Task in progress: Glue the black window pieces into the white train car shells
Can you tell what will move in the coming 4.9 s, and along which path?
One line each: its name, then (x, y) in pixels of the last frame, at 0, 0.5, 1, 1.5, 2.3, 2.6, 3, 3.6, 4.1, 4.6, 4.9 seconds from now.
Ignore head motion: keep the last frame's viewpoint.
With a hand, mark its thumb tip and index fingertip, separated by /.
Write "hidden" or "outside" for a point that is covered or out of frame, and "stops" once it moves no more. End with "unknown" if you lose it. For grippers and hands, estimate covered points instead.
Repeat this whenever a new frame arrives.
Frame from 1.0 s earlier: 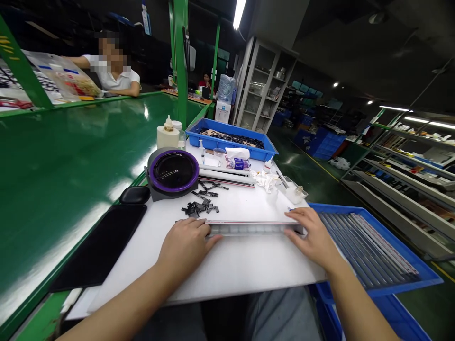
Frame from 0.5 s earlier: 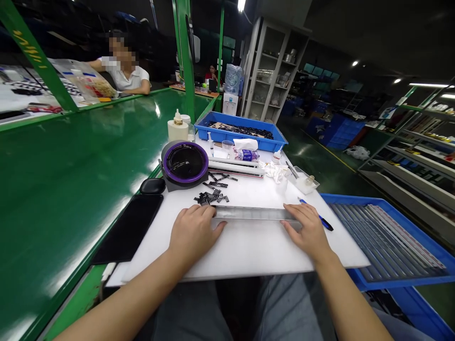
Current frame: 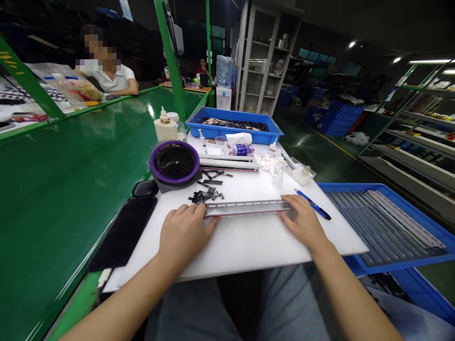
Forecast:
white train car shell with red stripe: (246, 207) (212, 207) (229, 208) (233, 209) (227, 212) (232, 211) (232, 211) (232, 211) (225, 211) (226, 210) (225, 206)
small black window piece: hidden hidden hidden hidden hidden (229, 173) (270, 182) (263, 192) (264, 192) (269, 200) hidden
left hand: (215, 217)/(202, 219) (220, 220)/(217, 219) (221, 192)/(221, 195) (214, 178)/(217, 179) (218, 181)/(217, 184) (227, 179)/(226, 181) (267, 189)/(266, 194) (242, 186)/(240, 182) (235, 217)/(241, 201) (237, 212)/(239, 197) (238, 206)/(239, 193)
right hand: (279, 213)/(280, 198) (247, 204)/(248, 196) (261, 209)/(253, 205) (255, 212)/(254, 205) (256, 200)/(253, 202) (264, 183)/(259, 185) (275, 176)/(271, 179) (264, 192)/(261, 193) (268, 192)/(261, 193) (280, 201)/(268, 203) (274, 203)/(263, 203)

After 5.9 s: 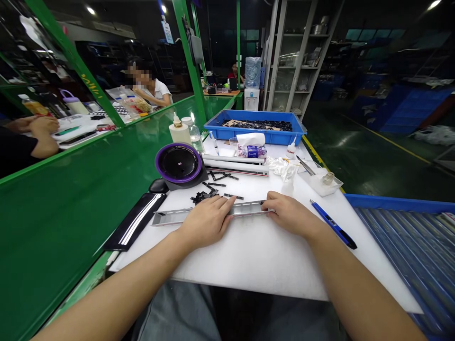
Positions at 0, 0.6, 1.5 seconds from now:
left hand: (232, 216)/(235, 199) (149, 235)/(160, 224) (156, 227)/(160, 228)

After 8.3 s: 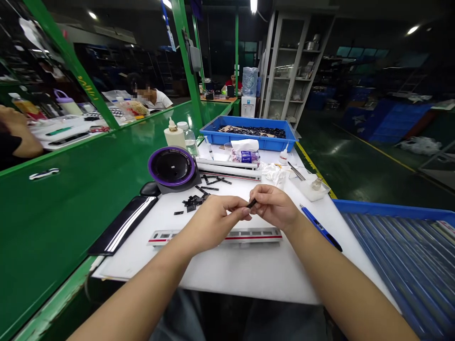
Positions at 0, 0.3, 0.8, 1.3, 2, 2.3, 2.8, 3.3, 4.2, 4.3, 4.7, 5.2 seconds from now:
black window strip piece: (251, 204) (259, 199) (249, 199) (247, 193) (246, 186) (254, 190) (257, 187) (252, 192) (250, 192) (250, 192) (243, 195) (243, 199)
left hand: (251, 207)/(254, 217) (261, 203)/(263, 211) (250, 199)/(252, 208) (252, 196)/(252, 202) (244, 180)/(239, 183) (256, 197)/(252, 196) (238, 195)/(238, 196) (244, 202)/(243, 186) (248, 199)/(246, 197) (248, 199)/(246, 195) (243, 196)/(241, 205) (243, 198)/(242, 210)
right hand: (255, 196)/(255, 199) (260, 191)/(263, 199) (251, 195)/(253, 201) (254, 186)/(256, 194) (251, 195)/(248, 188) (260, 184)/(259, 187) (260, 182)/(261, 186) (255, 186)/(257, 192) (256, 196)/(247, 195) (259, 196)/(249, 196) (258, 198)/(248, 189) (250, 199)/(243, 199)

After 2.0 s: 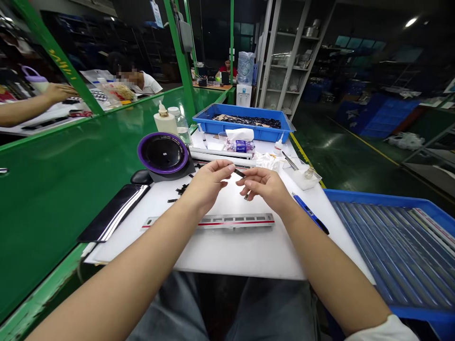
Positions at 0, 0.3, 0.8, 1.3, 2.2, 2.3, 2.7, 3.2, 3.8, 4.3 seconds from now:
white train car shell with red stripe: (210, 223) (210, 223) (210, 223) (210, 223) (210, 223) (210, 223) (210, 223) (210, 223) (209, 225) (165, 229)
black window strip piece: (240, 173) (247, 178) (250, 174) (246, 179) (243, 180) (244, 180) (236, 183) (236, 187) (246, 197) (245, 199)
left hand: (238, 168)/(233, 171) (249, 184)/(246, 184) (232, 183)/(231, 184) (237, 190)/(237, 175) (241, 187)/(239, 185) (241, 187)/(239, 184) (236, 183)/(235, 193) (237, 186)/(236, 197) (234, 223)/(233, 217) (195, 219)/(197, 209)
right hand: (244, 183)/(241, 176) (253, 172)/(252, 175) (253, 170)/(254, 174) (248, 174)/(250, 180) (250, 184)/(240, 183) (252, 184)/(243, 184) (252, 186)/(241, 177) (243, 186)/(237, 186) (255, 199)/(249, 200) (251, 204)/(249, 207)

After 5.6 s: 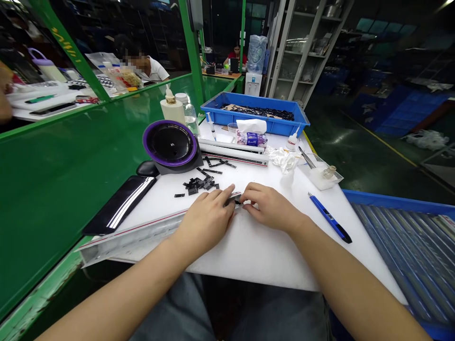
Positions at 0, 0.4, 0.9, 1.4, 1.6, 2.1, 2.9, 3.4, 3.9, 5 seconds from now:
white squeeze glue bottle: (287, 178) (287, 178) (287, 178) (287, 178) (287, 178) (287, 178) (290, 172) (286, 167) (295, 165) (272, 184)
right hand: (248, 204)/(241, 205) (249, 206)/(241, 206) (248, 207)/(242, 208) (249, 207)/(245, 211) (249, 207)/(244, 210) (299, 164)/(298, 155) (285, 176)/(301, 156) (280, 172)/(282, 162) (290, 164)/(284, 163) (260, 177)/(257, 187)

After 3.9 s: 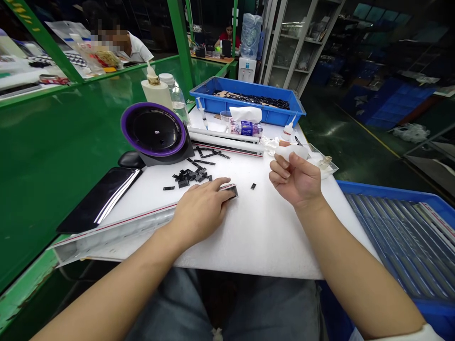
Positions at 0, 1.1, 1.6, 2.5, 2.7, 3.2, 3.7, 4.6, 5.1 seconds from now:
white squeeze glue bottle: (293, 154) (269, 175) stops
right hand: (289, 154)/(282, 153) (256, 167)/(252, 178) stops

